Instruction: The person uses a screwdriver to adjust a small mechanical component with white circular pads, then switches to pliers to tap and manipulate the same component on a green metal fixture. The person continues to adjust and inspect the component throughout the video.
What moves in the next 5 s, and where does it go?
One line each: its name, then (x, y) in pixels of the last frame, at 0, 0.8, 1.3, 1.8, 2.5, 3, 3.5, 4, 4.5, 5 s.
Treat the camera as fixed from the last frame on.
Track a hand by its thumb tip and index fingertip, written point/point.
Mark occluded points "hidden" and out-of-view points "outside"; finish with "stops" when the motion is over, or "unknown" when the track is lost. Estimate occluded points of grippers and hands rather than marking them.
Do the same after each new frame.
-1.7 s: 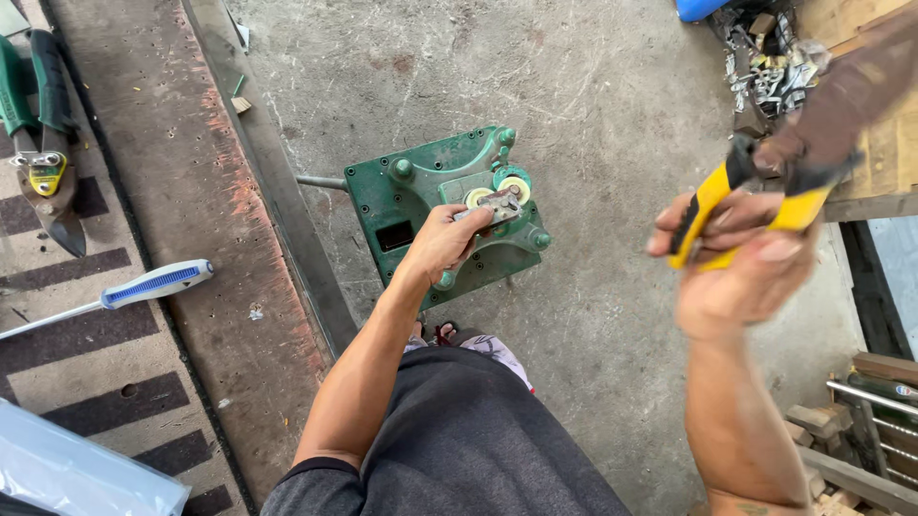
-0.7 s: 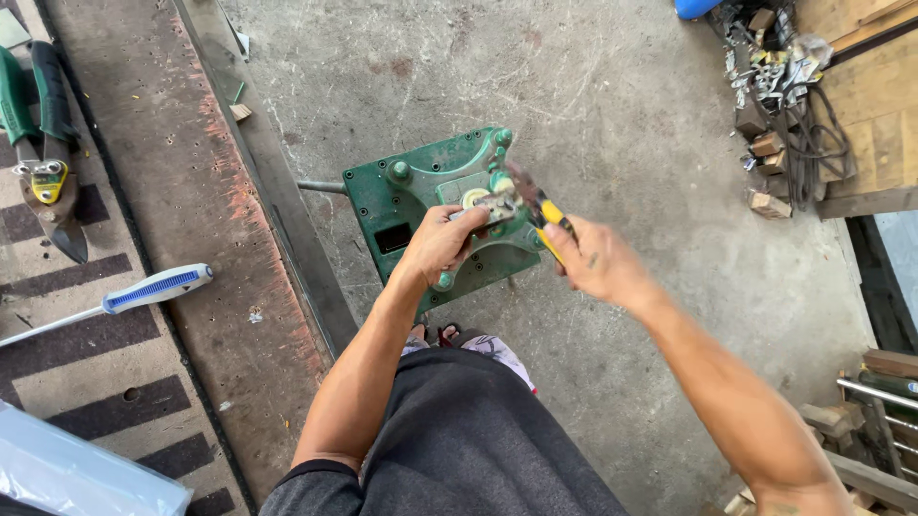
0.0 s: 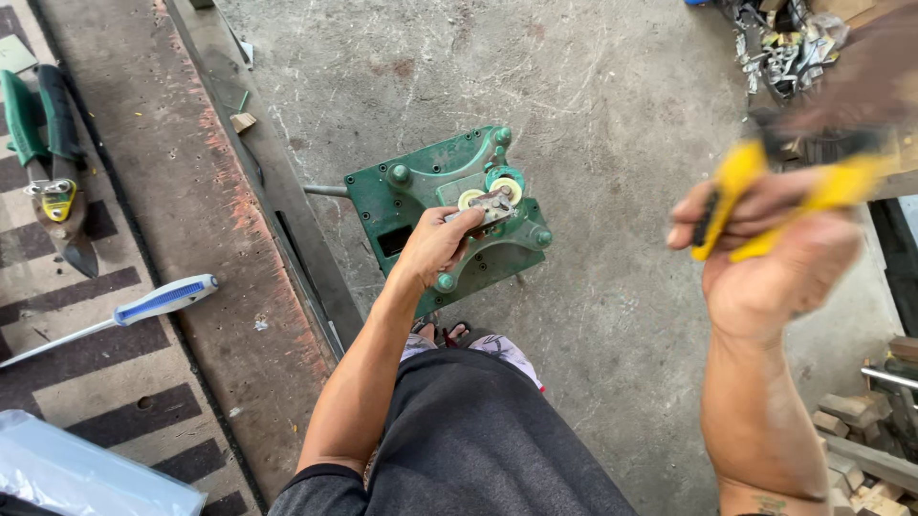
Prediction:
yellow-handled pliers: (803, 151) (646, 139) (735, 126) (632, 199) (569, 229) (553, 205) (571, 180) (663, 139) (728, 118) (646, 162)
left hand: (483, 208)/(489, 226) (487, 205)/(492, 223) (486, 205)/(491, 225) (485, 220)/(488, 213) (477, 230)/(481, 176) (479, 241)/(467, 190) (480, 241)/(471, 193) (484, 235)/(474, 187) stops
right hand: (756, 221)/(687, 203) (667, 199)/(637, 201) (707, 202)/(658, 199) (643, 244)/(616, 251) (598, 262)/(588, 271) (576, 219)/(574, 233) (596, 215)/(595, 221) (668, 203)/(646, 206) (686, 205)/(663, 193) (649, 210)/(623, 204)

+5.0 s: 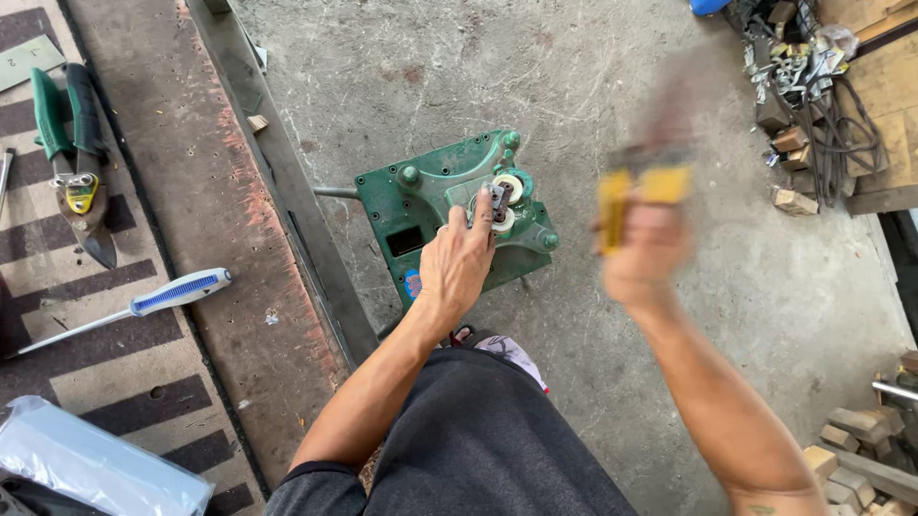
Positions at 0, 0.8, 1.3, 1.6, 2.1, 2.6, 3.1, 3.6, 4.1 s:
yellow-handled pliers: (654, 162) (718, 122) (685, 216) (652, 275) (672, 362) (684, 380) (675, 373) (674, 347) (678, 334)
metal roller assembly with two white wheels: (498, 202) (495, 202) (510, 217) (535, 274) (572, 334) (580, 346) (579, 347) (583, 338) (579, 338)
left hand: (490, 236)/(484, 186) (488, 236)/(482, 186) (497, 254)/(488, 195) (514, 309)/(514, 242) (540, 366)/(556, 298) (546, 380)/(570, 312) (565, 358)/(579, 327) (567, 344)/(579, 321) (558, 344)/(575, 320)
right hand: (657, 208)/(631, 204) (679, 199)/(650, 199) (649, 248)/(666, 226) (600, 288)/(637, 252) (581, 361)/(632, 316) (594, 375)/(635, 338) (592, 374)/(624, 328) (595, 396)/(630, 309) (592, 357)/(638, 299)

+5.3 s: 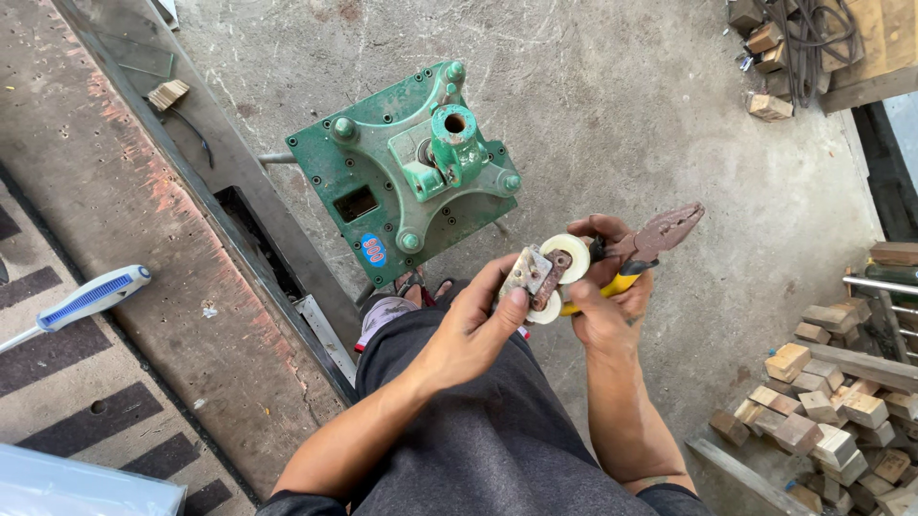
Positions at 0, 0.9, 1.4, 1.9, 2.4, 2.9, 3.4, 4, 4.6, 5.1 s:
yellow-handled pliers: (634, 254) (652, 259) (638, 271) (639, 276) (626, 302) (626, 272) (625, 262) (621, 251) (597, 243) (597, 259)
metal roller assembly with two white wheels: (539, 277) (558, 293) (562, 280) (564, 277) (550, 273) (523, 262) (534, 282) (537, 279) (534, 267) (531, 277)
left hand: (523, 293)/(534, 257) (526, 328)/(544, 284) (531, 320)/(533, 265) (538, 317)/(534, 269) (530, 305)/(523, 267) (521, 295)/(525, 277) (531, 314)/(541, 309) (531, 307)/(538, 308) (533, 309)/(518, 242) (534, 310)/(522, 243)
right hand: (570, 287)/(597, 223) (606, 299)/(611, 237) (550, 309)/(601, 243) (549, 300)/(603, 249) (540, 291)/(591, 260) (577, 286)/(602, 248) (594, 270)/(596, 243) (594, 265)/(586, 233) (557, 274)/(562, 225) (545, 288)/(558, 239)

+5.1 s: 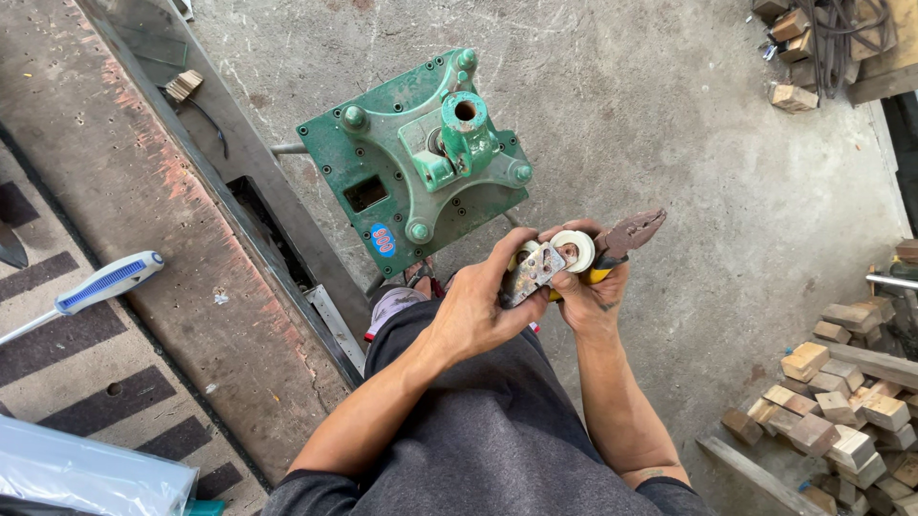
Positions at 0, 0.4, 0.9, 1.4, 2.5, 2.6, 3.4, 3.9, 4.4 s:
yellow-handled pliers: (611, 248) (614, 252) (626, 266) (621, 248) (620, 249) (620, 247) (632, 277) (609, 244) (613, 241)
metal roller assembly with two white wheels: (542, 267) (544, 272) (547, 280) (545, 265) (540, 262) (541, 262) (538, 272) (518, 259) (523, 262)
left hand: (545, 300)/(534, 231) (544, 304)/(538, 242) (533, 314)/(535, 245) (545, 304)/(545, 256) (522, 292)/(545, 258) (517, 287)/(544, 258) (518, 295)/(535, 252) (510, 290)/(518, 261) (510, 290)/(522, 263)
right hand: (557, 278)/(571, 228) (563, 288)/(573, 238) (562, 311)/(586, 246) (553, 289)/(583, 228) (578, 266)/(588, 230) (573, 268)/(589, 233) (561, 286)/(583, 259) (559, 261)/(581, 228) (559, 259)/(574, 227)

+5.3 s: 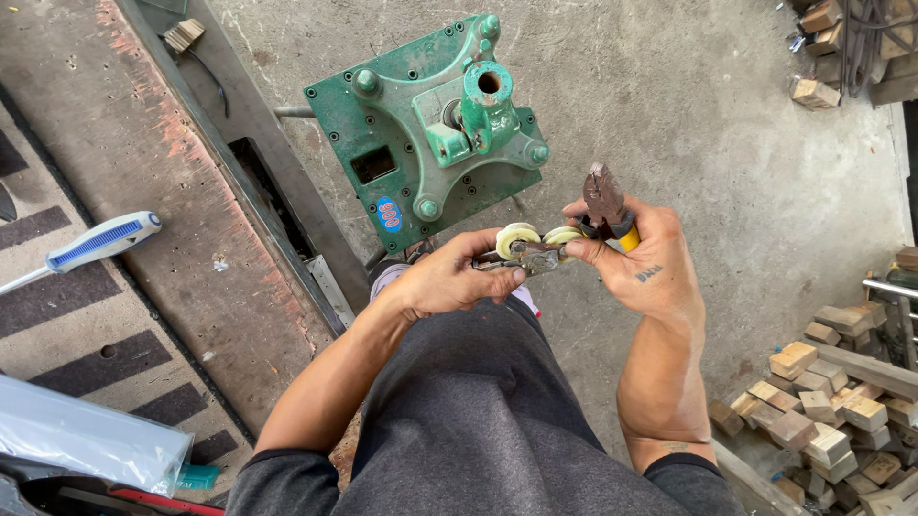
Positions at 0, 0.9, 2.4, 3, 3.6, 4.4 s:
yellow-handled pliers: (608, 208) (614, 226) (613, 220) (609, 198) (566, 211) (589, 189)
metal roller assembly with two white wheels: (532, 249) (527, 214) (534, 248) (519, 245) (518, 256) (479, 182)
left hand: (526, 279)/(540, 256) (495, 216)/(510, 233) (529, 277)/(523, 249) (496, 214)/(529, 246) (499, 241)/(519, 269) (499, 214)/(460, 151)
right hand: (565, 247)/(575, 214) (562, 231)/(578, 208) (574, 241)/(581, 213) (562, 227)/(568, 195) (530, 230)/(535, 193) (561, 211)/(584, 169)

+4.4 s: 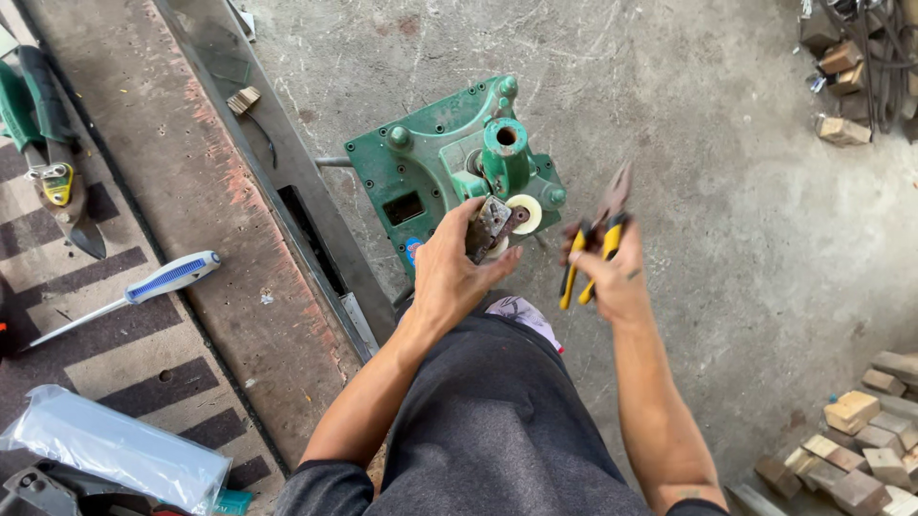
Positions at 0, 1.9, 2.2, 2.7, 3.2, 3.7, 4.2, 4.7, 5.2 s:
yellow-handled pliers: (602, 229) (525, 189) (648, 271) (553, 209) (533, 192) (609, 241) (527, 192) (537, 203) (549, 200)
metal roller assembly with two white wheels: (498, 225) (495, 165) (498, 165) (499, 163) (497, 167) (497, 162) (494, 163) (496, 163) (503, 166)
left hand: (517, 254)/(480, 198) (504, 201)/(468, 147) (504, 198)/(469, 148) (506, 197)/(469, 147) (501, 205)/(470, 152) (504, 194)/(464, 144) (503, 194)/(466, 143) (507, 193)/(468, 147) (507, 195)/(474, 147)
right hand: (576, 251)/(597, 212) (526, 205)/(526, 208) (588, 244)/(574, 222) (556, 237)/(552, 230) (567, 241)/(551, 242) (617, 267)/(600, 225) (542, 223)/(539, 219) (534, 215)/(535, 238) (557, 206)/(547, 226)

